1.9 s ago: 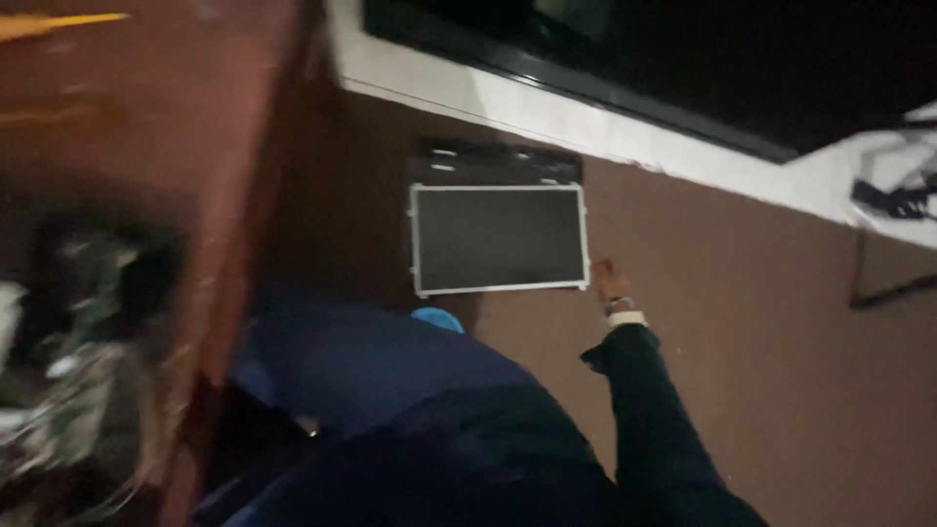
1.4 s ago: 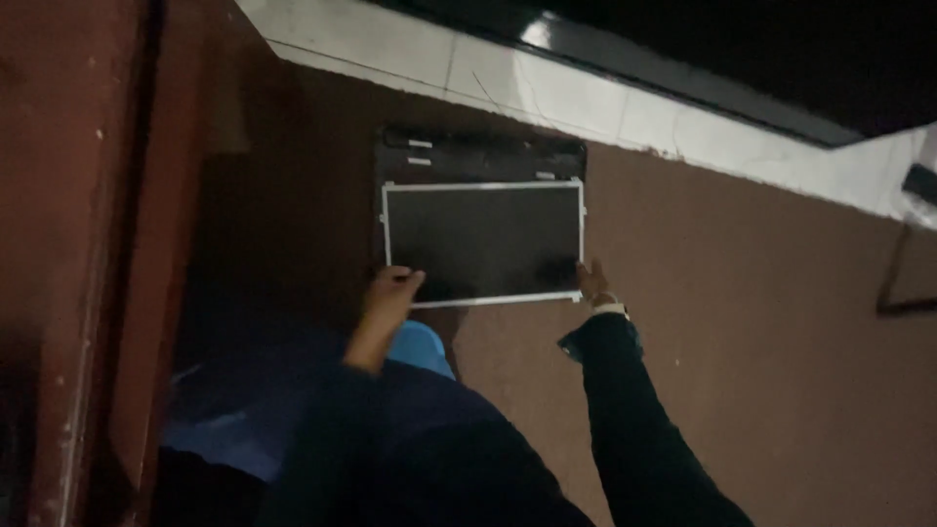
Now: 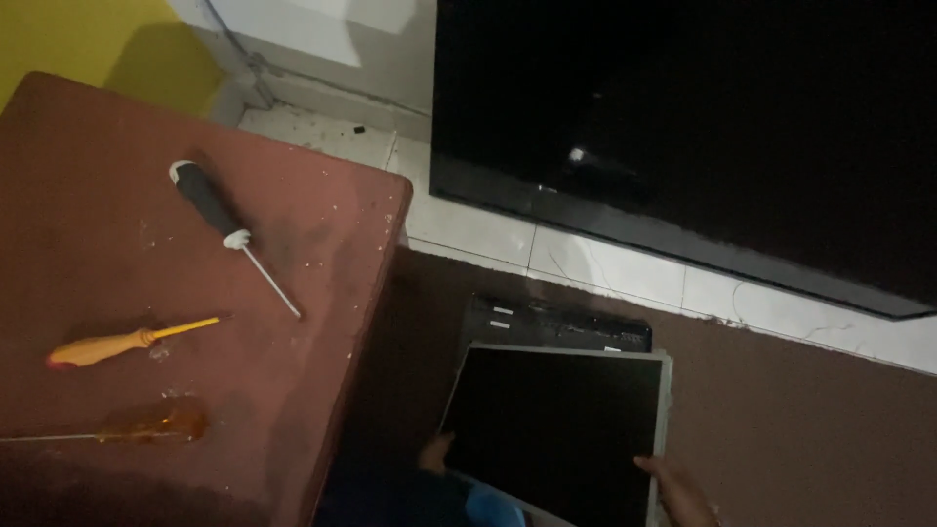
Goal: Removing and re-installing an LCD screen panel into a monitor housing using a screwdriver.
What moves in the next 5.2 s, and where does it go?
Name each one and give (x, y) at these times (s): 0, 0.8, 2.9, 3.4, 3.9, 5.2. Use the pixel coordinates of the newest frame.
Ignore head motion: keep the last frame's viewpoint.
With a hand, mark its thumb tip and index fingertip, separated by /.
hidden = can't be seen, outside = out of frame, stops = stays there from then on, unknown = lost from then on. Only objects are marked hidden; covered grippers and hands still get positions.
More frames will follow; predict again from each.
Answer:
silver-framed LCD panel: (556, 433) (663, 466) hidden hidden hidden hidden
left hand: (441, 380)/(436, 384) outside unknown
right hand: (642, 450)/(655, 465) (832, 360)/(800, 331) outside outside outside unknown

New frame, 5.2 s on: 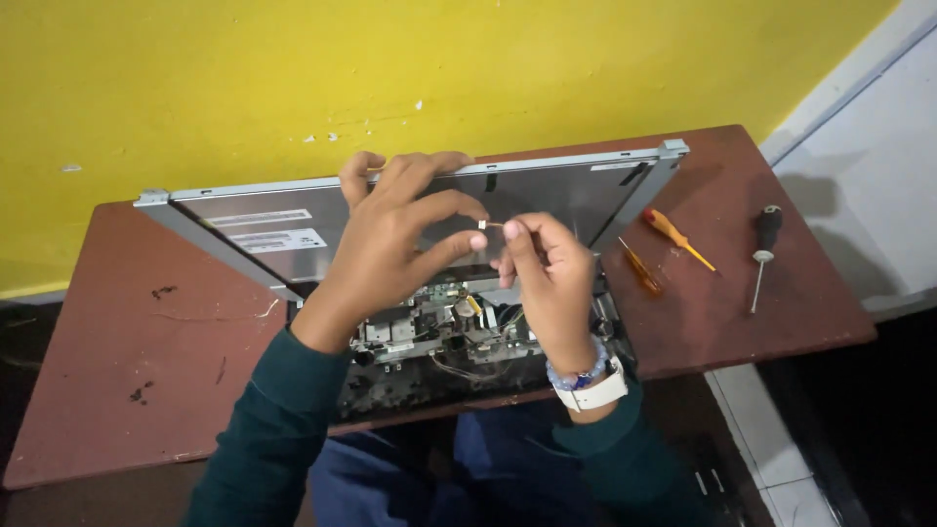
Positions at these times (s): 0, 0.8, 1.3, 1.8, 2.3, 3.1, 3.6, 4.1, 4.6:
silver-framed LCD panel: (432, 222) (448, 232) (474, 233) (471, 233) (472, 236) (424, 211) stops
long multi-wire backlight cable: (490, 366) (533, 323) (573, 297) (569, 295) (578, 282) (526, 302) stops
short display cable with flat connector: (471, 306) (471, 306) (471, 306) (471, 306) (471, 306) (471, 306) (471, 306) (471, 306) (407, 290)
left hand: (488, 240)/(483, 222) (516, 206)/(489, 170) (506, 202)/(482, 189) (511, 201)/(479, 193) (512, 203)/(477, 196) (262, 242)/(257, 238) (354, 321)/(351, 301) (437, 337)/(447, 312) (399, 300)/(403, 295)
right hand: (510, 227)/(499, 241) (644, 223)/(640, 230) (687, 202)/(670, 207) (687, 199)/(671, 216) (686, 190)/(685, 163) (486, 169)/(507, 130) (484, 162)/(519, 144) stops

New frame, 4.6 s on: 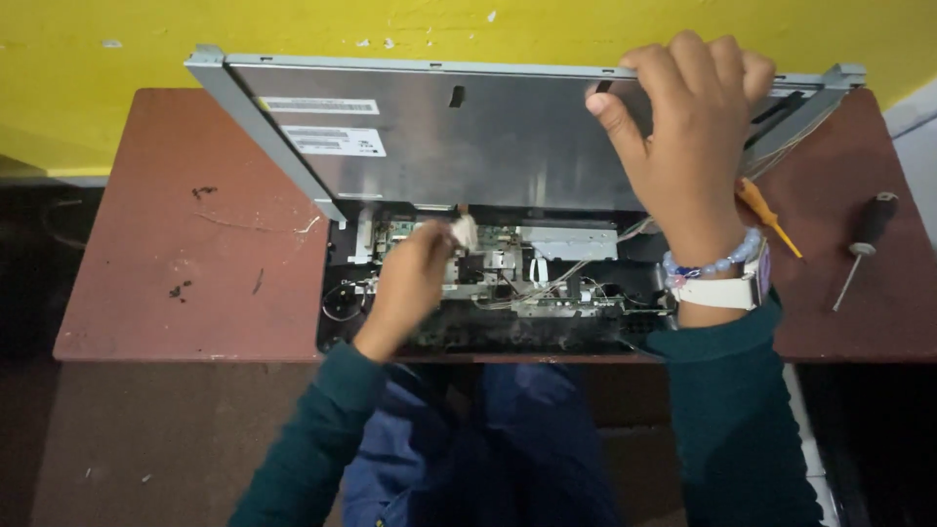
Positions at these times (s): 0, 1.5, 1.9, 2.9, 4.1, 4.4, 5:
short display cable with flat connector: (460, 234) (426, 247) (436, 256) (441, 251) stops
left hand: (447, 242)/(452, 237) (424, 212)/(439, 204) (432, 215)/(442, 209) stops

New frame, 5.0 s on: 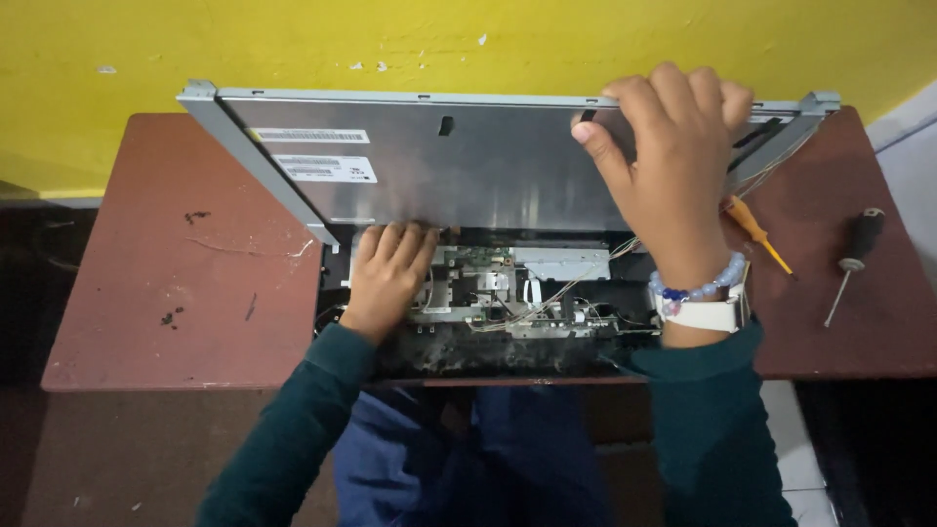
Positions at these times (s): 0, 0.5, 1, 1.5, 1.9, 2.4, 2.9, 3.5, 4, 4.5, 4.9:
short display cable with flat connector: (430, 275) (438, 257) (446, 252) (438, 254) (440, 255) (440, 252) (431, 254) (436, 250) stops
left hand: (421, 240)/(431, 230) (438, 237)/(410, 215) (434, 229)/(435, 233) (431, 253)/(437, 232) (436, 233)/(430, 236) (433, 229)/(437, 234) (416, 236)/(428, 229) stops

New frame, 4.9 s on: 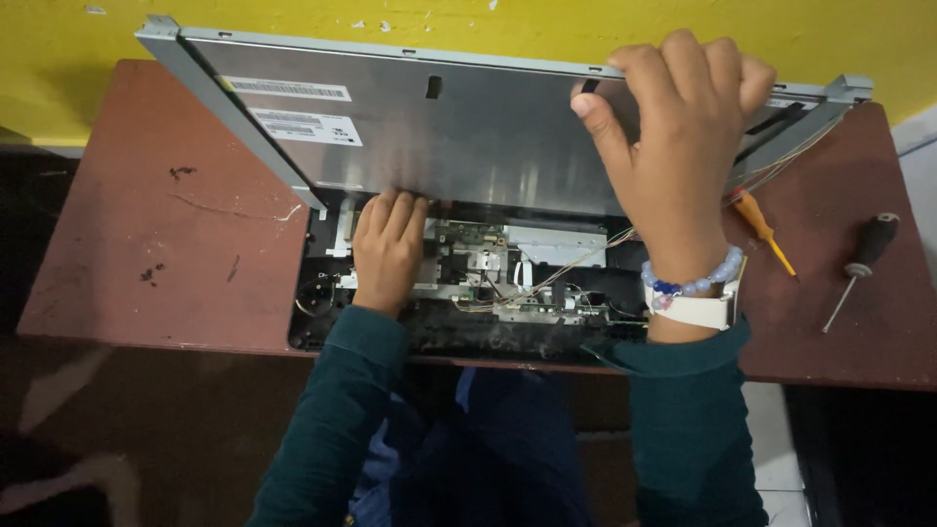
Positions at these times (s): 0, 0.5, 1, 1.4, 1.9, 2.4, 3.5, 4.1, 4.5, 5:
silver-framed LCD panel: (490, 136) (491, 132) (497, 164) (500, 178) (500, 170) (495, 212) (488, 221) (484, 222) (487, 217) (482, 202)
short display cable with flat connector: (425, 220) (419, 225) (385, 263) (385, 263) (385, 263) hidden hidden hidden hidden hidden
left hand: (414, 206)/(422, 199) (411, 224)/(421, 198) (233, 245)/(225, 228) (401, 324)/(343, 275) (243, 250)/(350, 233) (314, 234)/(313, 229) (324, 231)/(332, 230) (321, 231)/(331, 231) (318, 225)/(327, 224) (328, 203)/(320, 200)
right hand: (572, 97)/(616, 74) (574, 85)/(619, 67) (575, 165)/(622, 160) (571, 204)/(636, 207) (576, 195)/(593, 199) (565, 272)/(565, 292) (647, 264)/(669, 265) (648, 258)/(669, 269) (647, 248)/(668, 269) (642, 221)/(663, 242)

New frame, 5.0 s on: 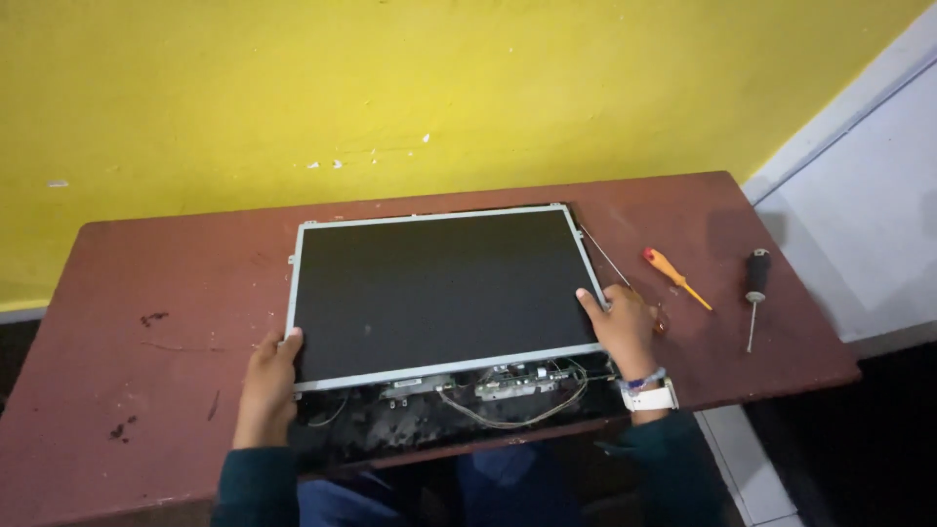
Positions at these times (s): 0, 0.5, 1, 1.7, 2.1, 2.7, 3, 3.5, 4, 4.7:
silver-framed LCD panel: (444, 296) (443, 290) (446, 290) (444, 289) (451, 292) (451, 298) (450, 305) (449, 307) (442, 318) (439, 315)
left hand: (306, 322)/(296, 321) (307, 324)/(296, 321) (302, 332)/(278, 320) (304, 273)/(293, 273) (313, 278)/(300, 253) (313, 284)/(306, 261) (314, 273)/(302, 260) (318, 270)/(317, 274) (312, 271)/(311, 282) (552, 225)/(551, 225)
right hand: (579, 287)/(601, 301) (582, 285)/(599, 298) (589, 284)/(598, 302) (580, 279)/(596, 300) (581, 281)/(595, 298) (600, 274)/(610, 287) (578, 212)/(585, 216) (567, 225)/(581, 231) (563, 215)/(569, 222) (571, 206)/(561, 226)

